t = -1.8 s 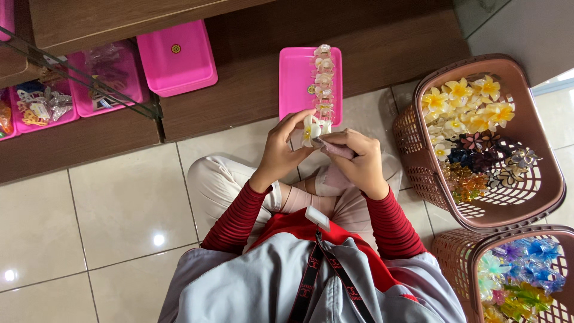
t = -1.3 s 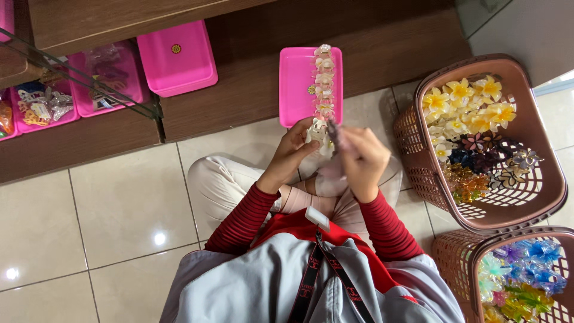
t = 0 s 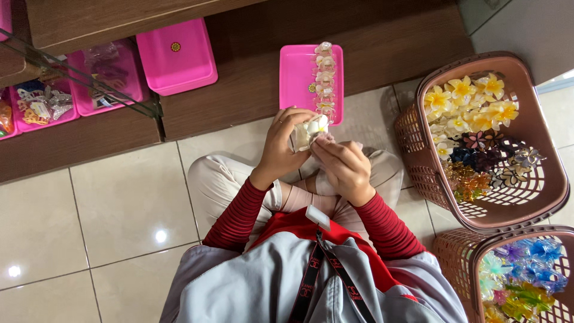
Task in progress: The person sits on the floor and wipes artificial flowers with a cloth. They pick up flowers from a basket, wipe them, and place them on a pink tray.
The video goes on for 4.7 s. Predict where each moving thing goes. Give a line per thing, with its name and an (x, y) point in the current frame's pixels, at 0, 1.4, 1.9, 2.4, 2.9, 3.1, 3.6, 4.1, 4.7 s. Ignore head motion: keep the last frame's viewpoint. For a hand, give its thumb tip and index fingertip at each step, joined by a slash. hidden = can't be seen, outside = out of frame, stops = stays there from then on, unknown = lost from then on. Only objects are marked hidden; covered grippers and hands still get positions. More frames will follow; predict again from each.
white and yellow flower hair clip: (312, 130) (311, 127) (308, 127) (310, 128) (317, 157) (321, 153) (316, 162) (307, 154) (308, 148)
mauve wiping cloth: (328, 144) (312, 153) (320, 161) (322, 155) (342, 142) (343, 143) (349, 149) (325, 127) (328, 138)
left hand: (317, 141)/(314, 117) (319, 134)/(311, 114) (316, 134)/(307, 114) (320, 134)/(311, 115) (320, 171)/(321, 145) (315, 160)/(324, 139) (316, 177)/(325, 147) (307, 167)/(318, 138) (308, 163)/(315, 134)
right hand: (320, 154)/(311, 147) (305, 162)/(300, 152) (320, 174)/(312, 154) (319, 152)/(318, 141) (335, 128)/(336, 128) (330, 127)/(350, 129) (348, 133)/(353, 113) (329, 148)/(325, 142) (337, 151)/(338, 150)

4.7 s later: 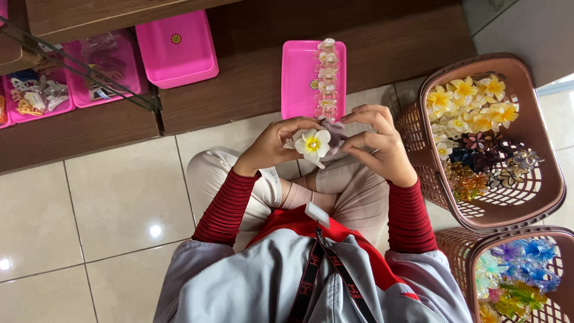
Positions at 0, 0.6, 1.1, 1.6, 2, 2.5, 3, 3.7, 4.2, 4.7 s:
white and yellow flower hair clip: (312, 144) (318, 148) (319, 129) (318, 130) (322, 133) (319, 138) (326, 141) (326, 130) stops
mauve wiping cloth: (333, 135) (344, 152) (313, 100) (323, 104) (327, 109) (335, 121) (340, 123) (348, 127) (343, 119) (347, 120)
left hand: (312, 160)/(319, 130) (319, 164)/(327, 132) (322, 136)/(321, 112) (325, 135)/(323, 112) (328, 138)/(329, 116) (326, 148)/(336, 122) (326, 154)/(336, 132) (331, 146)/(333, 118) (325, 145)/(329, 115) (327, 143)/(331, 115)
right hand: (342, 148)/(343, 146) (372, 161)/(370, 162) (327, 151)/(342, 131) (326, 139)/(347, 139) (322, 139)/(351, 142) (319, 140)/(319, 137) (323, 145)/(328, 142) (322, 148)/(327, 142) (327, 144)/(327, 144) (331, 142)/(328, 148)

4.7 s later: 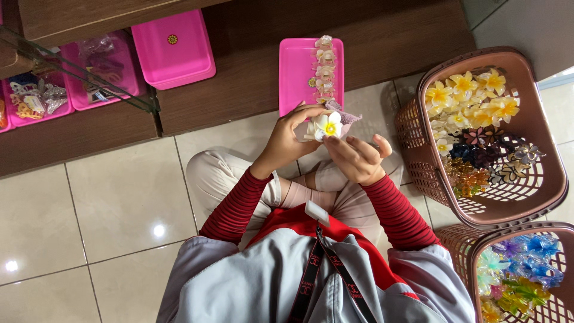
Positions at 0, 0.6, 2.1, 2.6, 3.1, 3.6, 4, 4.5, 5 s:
white and yellow flower hair clip: (326, 127) (317, 141) (314, 130) (313, 122) (331, 121) (322, 129) (313, 138) (315, 140) (312, 143)
mauve wiping cloth: (344, 118) (341, 137) (335, 122) (340, 147) (351, 150) (343, 157) (341, 151) (349, 166) (343, 143)
left hand: (325, 141)/(329, 113) (311, 155)/(320, 125) (321, 140)/(320, 112) (315, 135)/(310, 102) (313, 142)/(321, 92) (324, 147)/(319, 117) (328, 155)/(326, 124) (322, 148)/(324, 127) (318, 152)/(321, 132)
right hand: (329, 140)/(326, 146) (337, 135)/(337, 135) (335, 138)/(327, 134) (325, 143)/(329, 136) (336, 144)/(340, 150) (331, 151)/(333, 155) (334, 147)/(328, 143) (339, 163)/(324, 159) (345, 164)/(332, 141)

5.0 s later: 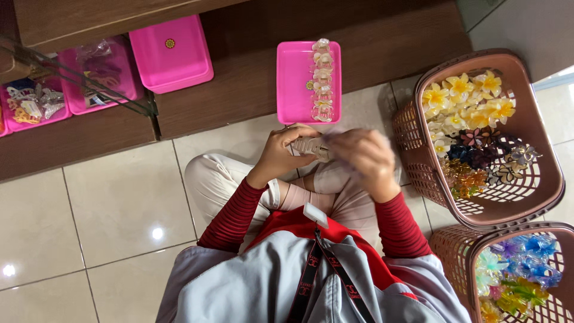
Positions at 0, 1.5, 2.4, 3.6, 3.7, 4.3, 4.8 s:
white and yellow flower hair clip: (309, 147) (316, 120) (295, 50) stops
mauve wiping cloth: (339, 148) (345, 148) (378, 137) (441, 137) (434, 138) (497, 154) (422, 161)
white and yellow flower hair clip: hidden hidden hidden hidden hidden (481, 131) (396, 137)
left hand: (315, 156)/(318, 136) (311, 128)/(314, 127) (293, 55)/(295, 52) (431, 123)/(430, 125) (430, 123)/(429, 125) (463, 135)/(482, 123) (388, 162)/(405, 113)
right hand: (341, 169)/(329, 146) (323, 134)/(327, 131) (362, 124)/(366, 120) (435, 137)/(439, 132) (429, 139)/(431, 134) (487, 134)/(491, 132) (411, 131)/(409, 138)

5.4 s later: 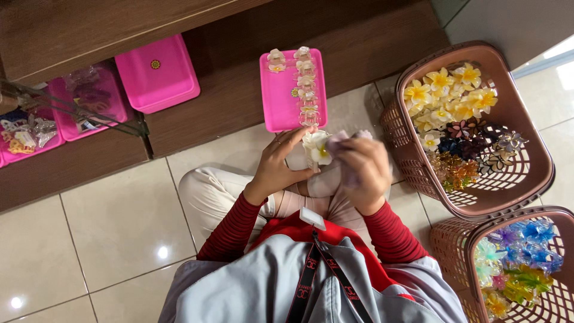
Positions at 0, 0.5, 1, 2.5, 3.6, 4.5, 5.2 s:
mauve wiping cloth: (343, 154) (328, 147) (325, 143) (324, 144) (331, 135) (319, 145) (313, 156)
white and yellow flower hair clip: (317, 147) (304, 133) (301, 126) (299, 137) (302, 139) (299, 127) (294, 126)
left hand: (316, 168)/(310, 127) (304, 151)/(293, 116) (304, 144)/(285, 109) (299, 152)/(293, 120) (302, 158)/(292, 120) (303, 149)/(295, 111) (288, 125)/(292, 101)
right hand: (334, 151)/(335, 152) (317, 135)/(313, 136) (304, 145)/(302, 145) (314, 151)/(308, 139) (322, 129)/(322, 124) (314, 137)/(321, 119) (305, 142)/(303, 135)

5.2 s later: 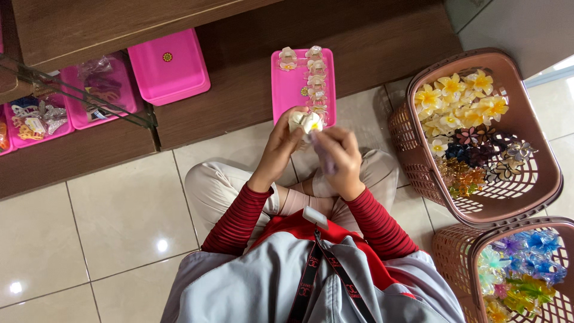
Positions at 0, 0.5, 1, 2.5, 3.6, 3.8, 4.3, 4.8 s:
mauve wiping cloth: (325, 154) (317, 165) (317, 154) (318, 149) (309, 171) (312, 154) stops
white and yellow flower hair clip: (307, 124) (308, 127) (302, 126) (297, 133) (299, 130) (296, 128) (298, 123) (298, 122)
left hand: (301, 123)/(306, 99) (294, 123)/(303, 106) (291, 125)/(298, 110) (285, 126)/(300, 114) (290, 131)/(296, 114) (291, 128)/(299, 113) (292, 124)/(295, 108) (297, 124)/(296, 109)
right hand: (316, 140)/(316, 134) (310, 153)/(302, 149) (306, 145)/(303, 142) (305, 141)/(302, 135) (299, 160)/(294, 154) (307, 139)/(304, 133) (303, 151)/(298, 140) (301, 146)/(296, 143)

